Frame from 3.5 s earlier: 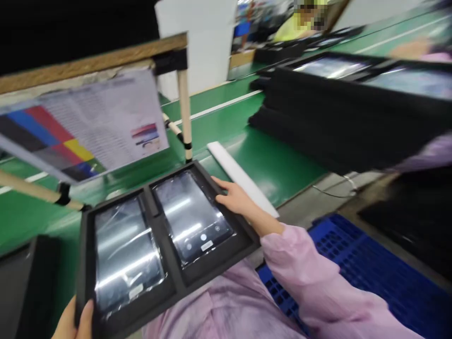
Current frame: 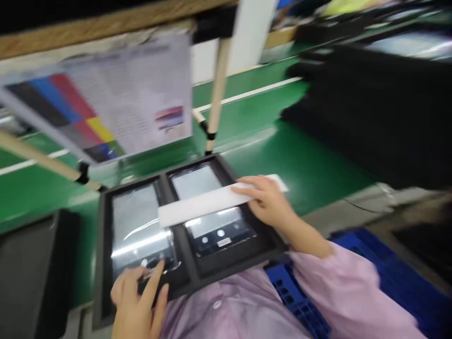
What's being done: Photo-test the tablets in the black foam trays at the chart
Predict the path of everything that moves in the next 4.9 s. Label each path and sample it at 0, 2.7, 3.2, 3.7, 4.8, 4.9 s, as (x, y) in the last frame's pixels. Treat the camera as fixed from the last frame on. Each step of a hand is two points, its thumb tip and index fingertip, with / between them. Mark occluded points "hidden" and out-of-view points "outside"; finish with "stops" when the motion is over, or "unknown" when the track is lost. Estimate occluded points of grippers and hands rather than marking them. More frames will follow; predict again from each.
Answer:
white foam strip: (221, 200) (292, 134) (272, 185) stops
black foam tray: (180, 235) (179, 221) (186, 231) (177, 255) stops
black tablet: (141, 233) (141, 233) (138, 238) (139, 233) (114, 226) (114, 216)
left hand: (152, 283)/(160, 268) (120, 266)/(100, 249) (97, 280)/(87, 279) (98, 267)/(103, 255) (73, 299)/(69, 262) (64, 303)/(58, 265)
right hand: (250, 196)/(229, 189) (284, 185)/(298, 165) (233, 221)/(235, 183) (198, 260)/(188, 240) (183, 237)/(155, 208) (180, 224)/(150, 216)

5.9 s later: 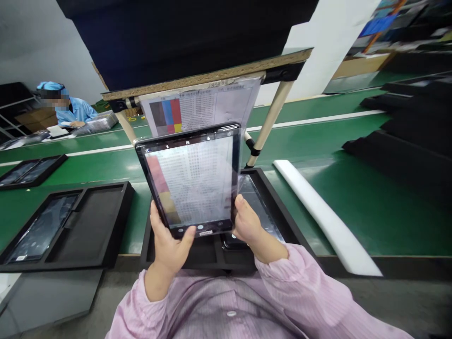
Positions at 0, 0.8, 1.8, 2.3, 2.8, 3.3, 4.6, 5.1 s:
black tablet: (192, 183) (204, 210) (189, 210) stops
black tablet: (256, 209) (256, 209) (246, 210) (233, 172) (185, 183) (197, 183) (200, 206) (229, 216)
left hand: (190, 225)/(150, 200) (169, 222)/(163, 208) unknown
right hand: (236, 192)/(206, 192) (240, 187)/(235, 145) (261, 208)/(264, 190) (247, 237)/(253, 171) (243, 186)/(214, 195) (239, 188)/(212, 192) (255, 197)/(236, 162) (287, 185)/(285, 152)

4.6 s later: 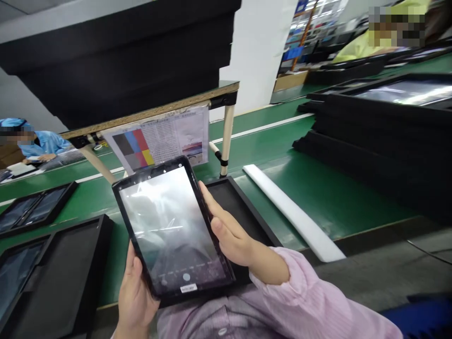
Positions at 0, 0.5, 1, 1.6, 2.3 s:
black tablet: (174, 231) (208, 232) (228, 229) stops
left hand: (135, 254)/(132, 235) (172, 242)/(166, 229) (187, 238)/(179, 219) (158, 245)/(158, 236) (171, 245)/(176, 235)
right hand: (211, 217)/(197, 182) (241, 198)/(238, 166) (237, 222)/(227, 221) (248, 219)/(236, 215) (253, 220)/(239, 218)

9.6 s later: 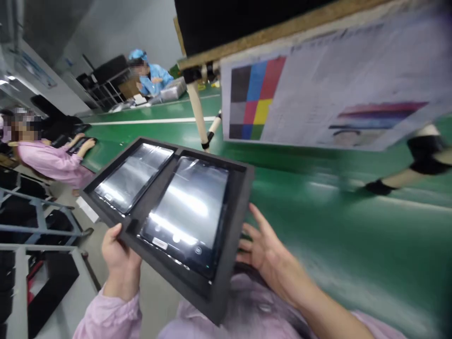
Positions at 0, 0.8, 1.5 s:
black foam tray: (169, 207) (276, 226) (276, 226)
black tablet: (133, 176) (231, 207) (231, 207)
black tablet: (189, 213) (320, 243) (320, 243)
left hand: (130, 230)/(131, 225) (262, 298)/(241, 300) unknown

